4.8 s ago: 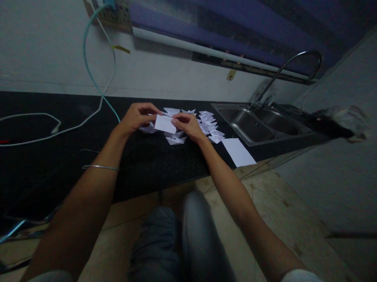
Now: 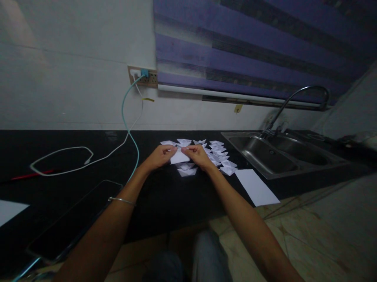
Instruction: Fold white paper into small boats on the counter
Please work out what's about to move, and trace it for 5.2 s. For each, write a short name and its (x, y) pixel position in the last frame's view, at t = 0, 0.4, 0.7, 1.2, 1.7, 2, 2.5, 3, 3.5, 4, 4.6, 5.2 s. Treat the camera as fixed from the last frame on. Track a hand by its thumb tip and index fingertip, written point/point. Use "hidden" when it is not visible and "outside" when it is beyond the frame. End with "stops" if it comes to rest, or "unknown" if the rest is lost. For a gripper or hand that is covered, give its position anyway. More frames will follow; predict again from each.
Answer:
white paper being folded: (179, 157) (180, 156) (182, 151) (177, 145) (173, 141) (174, 148) (177, 150) stops
left hand: (178, 150)/(174, 157) (179, 148)/(174, 158) (182, 150)/(173, 162) (175, 144)/(174, 148) (178, 145)/(178, 146) (171, 137)/(179, 152) (176, 141)/(184, 152) (183, 152)/(185, 151) (178, 143)/(184, 153) (183, 153)/(182, 156) (183, 151)/(182, 157) (184, 154)/(181, 160)
right hand: (182, 150)/(184, 157) (185, 147)/(190, 156) (188, 143)/(191, 151) (182, 148)/(183, 149) (182, 147)/(182, 135) (184, 148)/(179, 140) (184, 148)/(183, 144) (182, 151)/(185, 149) (184, 150)/(184, 149) (185, 150)/(182, 150) (182, 151)/(182, 150) (182, 149)/(184, 149)

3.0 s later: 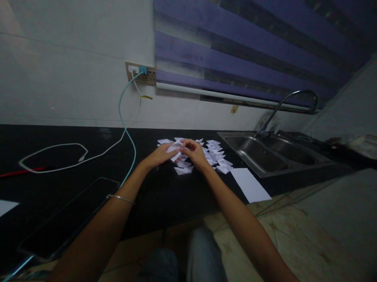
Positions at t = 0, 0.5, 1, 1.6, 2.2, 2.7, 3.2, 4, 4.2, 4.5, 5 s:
white paper being folded: (175, 150) (174, 151) (174, 148) (174, 148) (174, 148) (175, 149) (177, 152) (179, 147) (179, 145) (178, 144) (177, 141)
left hand: (181, 151)/(183, 149) (176, 141)/(181, 151) (181, 151)/(180, 154) (181, 150)/(180, 155) (182, 152)/(179, 158) (182, 154)/(177, 160) (181, 150)/(181, 159) (176, 147)/(177, 144) stops
right hand: (180, 149)/(183, 147) (182, 149)/(182, 148) (183, 149)/(180, 149) (180, 149)/(180, 148) (180, 148)/(182, 147) (181, 147)/(182, 151) (182, 146)/(182, 149) (185, 144)/(182, 148) (185, 143)/(181, 140) (183, 144)/(181, 143) (182, 146)/(181, 146)

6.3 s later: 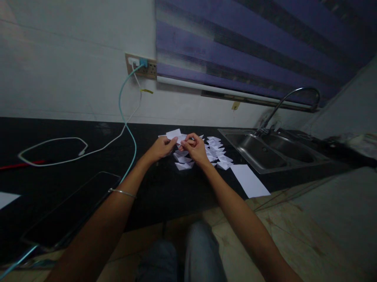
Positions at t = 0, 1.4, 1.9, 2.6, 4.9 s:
white paper being folded: (176, 136) (175, 136) (177, 138) (176, 138) (184, 135)
left hand: (180, 139)/(172, 150) (178, 134)/(173, 146) stops

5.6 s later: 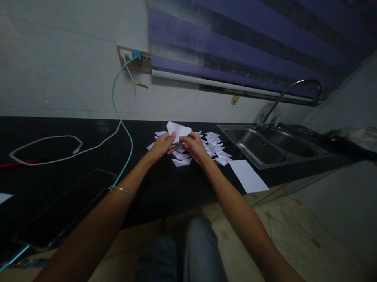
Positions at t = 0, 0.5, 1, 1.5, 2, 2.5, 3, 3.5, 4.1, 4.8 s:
white paper being folded: (178, 132) (176, 136) (174, 136) (174, 137) (175, 139) (175, 140) (175, 139) (176, 142) (174, 137) (173, 130)
left hand: (178, 131)/(177, 140) (176, 137)/(174, 141) (174, 134)/(172, 142) (172, 130)/(173, 142) (173, 131)/(174, 144) (173, 131)/(175, 144) (172, 131)/(175, 144) (173, 135)/(171, 144) (169, 131)/(169, 137) (172, 131)/(171, 135)
right hand: (179, 138)/(180, 135) (181, 134)/(182, 136) (181, 133)/(179, 137) (178, 137)/(176, 138) (178, 137)/(177, 141) (177, 139)/(177, 142) (177, 138)/(176, 142) (179, 141)/(178, 141) (176, 139)/(175, 140) (176, 138)/(178, 128)

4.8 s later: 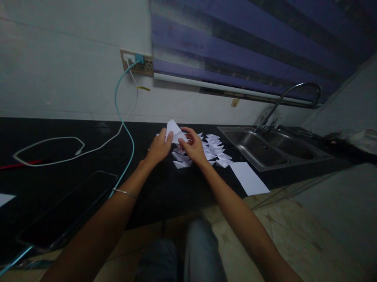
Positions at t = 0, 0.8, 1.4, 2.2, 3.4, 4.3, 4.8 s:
white paper being folded: (174, 132) (175, 134) (173, 135) (175, 141) (176, 141) stops
left hand: (173, 133)/(172, 137) (177, 138)/(176, 143) (175, 138)/(173, 144) (174, 139)/(170, 128) (168, 142)/(173, 139) (178, 146)/(170, 153) (180, 147)/(176, 152)
right hand: (178, 140)/(180, 130) (179, 138)/(178, 131) (179, 139)/(179, 137) (183, 141)/(183, 138) (186, 140)/(182, 138) (184, 143)/(179, 141) (186, 136)/(185, 131)

